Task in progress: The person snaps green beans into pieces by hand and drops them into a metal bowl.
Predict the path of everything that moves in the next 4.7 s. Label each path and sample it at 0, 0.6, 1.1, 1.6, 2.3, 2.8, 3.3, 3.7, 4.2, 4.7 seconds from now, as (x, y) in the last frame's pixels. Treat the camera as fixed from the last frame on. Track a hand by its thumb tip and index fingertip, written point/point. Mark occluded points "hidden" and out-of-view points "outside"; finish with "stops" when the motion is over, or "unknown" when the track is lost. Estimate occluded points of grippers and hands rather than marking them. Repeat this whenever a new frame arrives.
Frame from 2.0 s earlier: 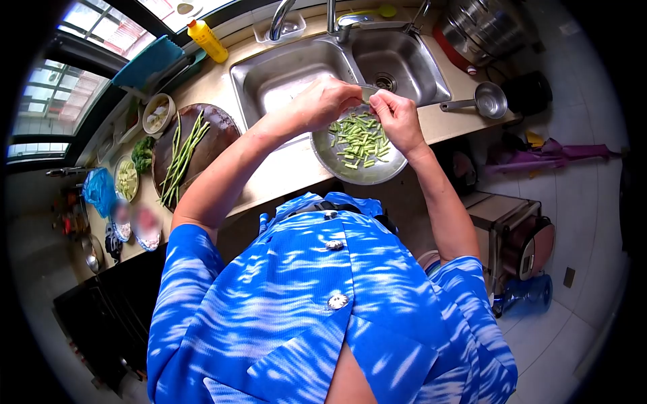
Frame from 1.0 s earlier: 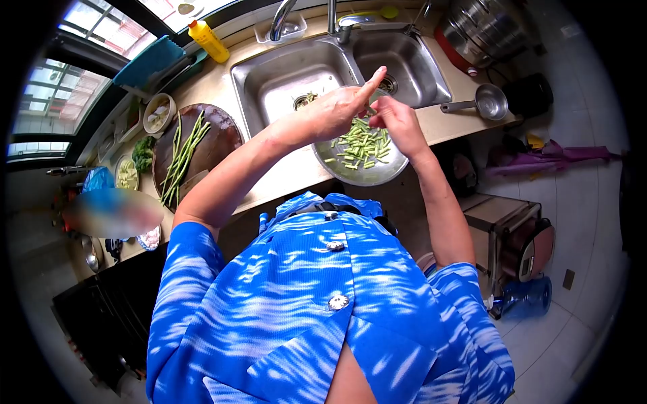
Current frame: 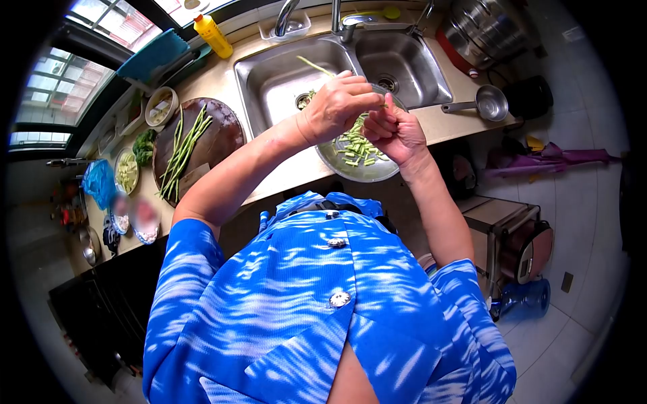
long green bean: (334, 76) (372, 106) (374, 110) (337, 81) (374, 103) (373, 102) (370, 109) (373, 104) (328, 83) (369, 108)
left hand: (368, 107)/(376, 102) (361, 110)/(383, 85) (379, 116)/(379, 113) (370, 127)/(381, 120) (379, 102)/(379, 85) (374, 105)/(375, 103) (355, 112)/(381, 73) (371, 111)/(370, 107) (372, 109)/(370, 107) (359, 114)/(376, 85)
right hand: (391, 91)/(396, 121) (381, 107)/(380, 112) (379, 102)/(379, 115) (386, 97)/(392, 119) (381, 101)/(380, 113) (384, 94)/(384, 113) (385, 99)/(377, 108) (378, 100)/(380, 110) (381, 96)/(385, 111) (381, 101)/(376, 109)

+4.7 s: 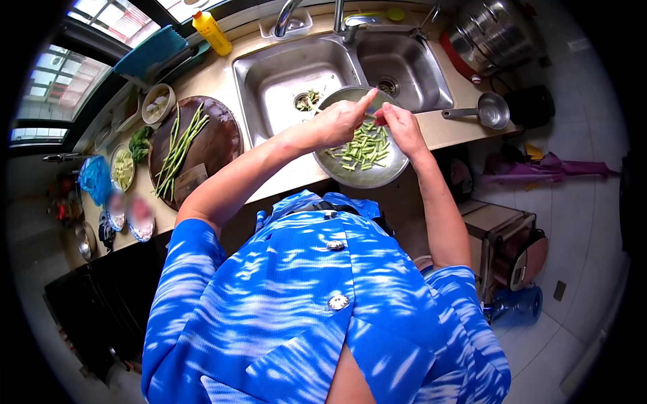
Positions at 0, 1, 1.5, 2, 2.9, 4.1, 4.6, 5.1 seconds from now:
left hand: (358, 121)/(377, 92) (363, 114)/(383, 96) (370, 120)/(369, 118) (365, 113)/(383, 95) (369, 114)/(371, 113) (372, 117)/(370, 114) (366, 123)/(378, 106) (368, 122)/(365, 121)

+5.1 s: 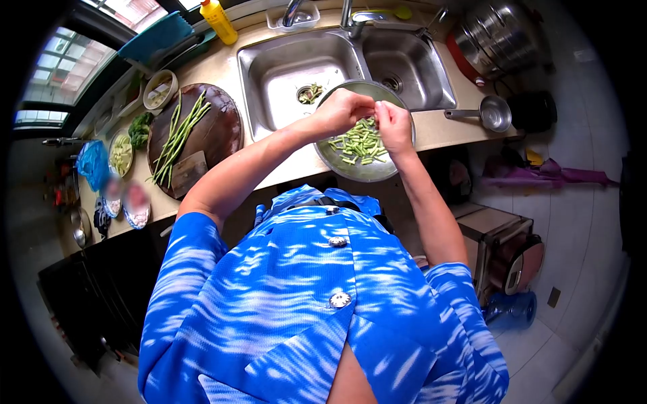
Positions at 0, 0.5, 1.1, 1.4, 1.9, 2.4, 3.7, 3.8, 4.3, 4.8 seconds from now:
pair of long green beans: (175, 121) (175, 121) (174, 121) (174, 118) (179, 105) (182, 90) (360, 103) (356, 107) (358, 111) (360, 106)
left hand: (371, 114)/(369, 113) (349, 136)/(365, 102) (169, 118)/(167, 116) (172, 113)/(169, 113) (181, 105)/(177, 101) (187, 94)/(191, 99) (347, 103)/(356, 92) (342, 104)/(361, 81) (353, 120)/(372, 97) (363, 110)/(359, 111)
right hand: (375, 103)/(374, 116) (379, 135)/(385, 123) (355, 132)/(356, 129) (340, 131)/(341, 131) (318, 129)/(318, 130) (291, 100)/(289, 92) (373, 100)/(365, 111) (371, 113)/(371, 117) (366, 99)/(359, 108) (369, 105)/(372, 110)

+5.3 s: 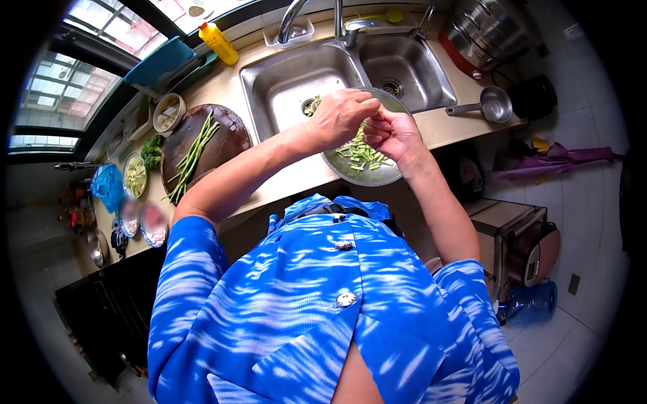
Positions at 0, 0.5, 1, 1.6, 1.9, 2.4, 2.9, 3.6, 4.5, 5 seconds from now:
pair of long green beans: (368, 117) (318, 142) (372, 107) (383, 106) (376, 110) (332, 133) (380, 111) (377, 114) (389, 107) (378, 112)
left hand: (368, 113)/(370, 110) (370, 116)/(384, 88) (373, 111)/(368, 108) (380, 108)/(378, 101) (381, 103)/(376, 98) (392, 91)/(385, 120) (380, 116)/(378, 116) (388, 106)/(380, 82) (383, 112)/(384, 108) (382, 124)/(394, 95)
right hand: (379, 100)/(381, 113) (372, 103)/(372, 116) (377, 97)/(378, 106) (386, 94)/(388, 107) (388, 98)/(395, 114) (385, 107)/(386, 106) (383, 107)/(388, 114) (382, 105)/(375, 111) (392, 103)/(395, 113) (380, 108)/(382, 115)

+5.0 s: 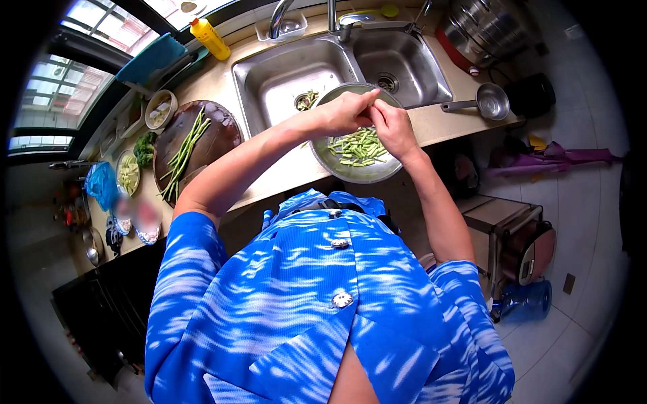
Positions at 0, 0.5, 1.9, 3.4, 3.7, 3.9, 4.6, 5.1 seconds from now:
left hand: (374, 121)/(387, 92) (373, 113)/(371, 109) (368, 116)/(365, 114) (365, 109)/(382, 103) (368, 121)/(386, 89) (368, 119)/(370, 114) (367, 117)/(379, 92) (372, 113)/(379, 110)
right hand: (371, 105)/(374, 111) (376, 103)/(374, 118) (378, 107)/(380, 114) (373, 115)/(365, 125) (372, 109)/(375, 114) (374, 109)/(378, 118) (372, 110)/(375, 117) (379, 112)/(383, 119)

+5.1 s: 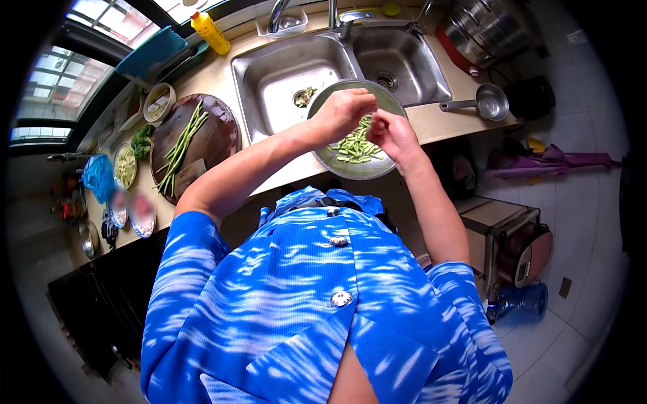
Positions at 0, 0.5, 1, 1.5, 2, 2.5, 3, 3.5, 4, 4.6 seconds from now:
pair of long green beans: (372, 113) (369, 111) (370, 110) (361, 121) hidden hidden hidden hidden hidden hidden
long green bean: hidden hidden hidden hidden (175, 146) (171, 147) (168, 126) (270, 106) (319, 107) (349, 94)
left hand: (369, 108)/(376, 106) (371, 108)/(373, 117) (364, 114)/(362, 114) (361, 127)/(366, 114) (216, 118)/(211, 116) (186, 146)/(183, 145) (188, 118)/(191, 117) (283, 111)/(283, 114) (318, 117)/(315, 118) (349, 102)/(345, 103)
right hand: (376, 108)/(380, 116) (370, 108)/(375, 113) (373, 108)/(375, 119) (364, 124)/(361, 124) (366, 124)/(370, 117) (320, 114)/(319, 111) (293, 110)/(291, 110) (288, 107)/(285, 99) (335, 107)/(331, 112) (354, 93)/(346, 102)

